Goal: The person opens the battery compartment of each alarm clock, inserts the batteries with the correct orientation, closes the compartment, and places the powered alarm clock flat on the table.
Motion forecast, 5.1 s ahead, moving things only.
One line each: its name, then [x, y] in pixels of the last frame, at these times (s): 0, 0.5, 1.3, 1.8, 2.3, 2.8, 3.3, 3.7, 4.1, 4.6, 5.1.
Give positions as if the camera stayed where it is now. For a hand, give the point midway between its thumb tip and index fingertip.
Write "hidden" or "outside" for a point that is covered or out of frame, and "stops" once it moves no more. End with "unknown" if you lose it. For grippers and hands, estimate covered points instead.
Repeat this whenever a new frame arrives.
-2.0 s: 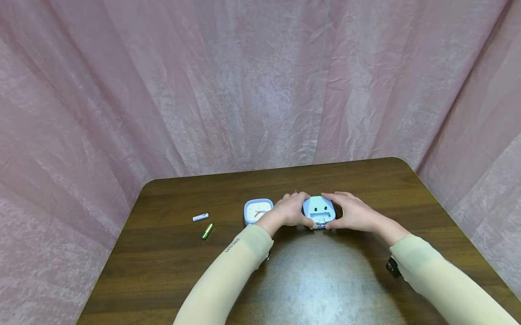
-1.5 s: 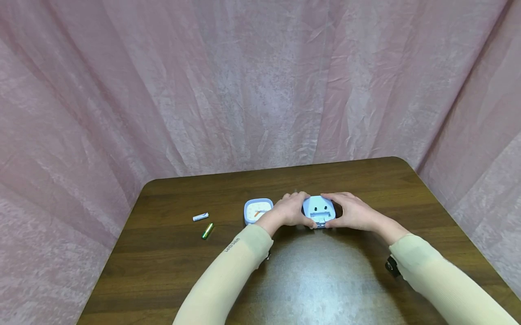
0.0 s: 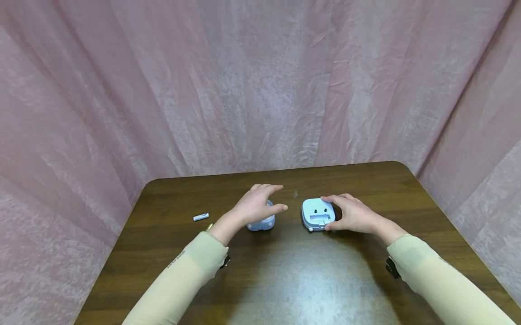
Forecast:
green and gold battery: [209, 227] hidden hidden [211, 225] [212, 227] [213, 224] [223, 210] [234, 203] [256, 194] [283, 192] [303, 194]
left hand: [282, 196] [239, 201] [211, 223] [210, 228] [211, 230] [210, 227] [222, 212] [235, 204] [256, 197] [280, 195] [301, 197]

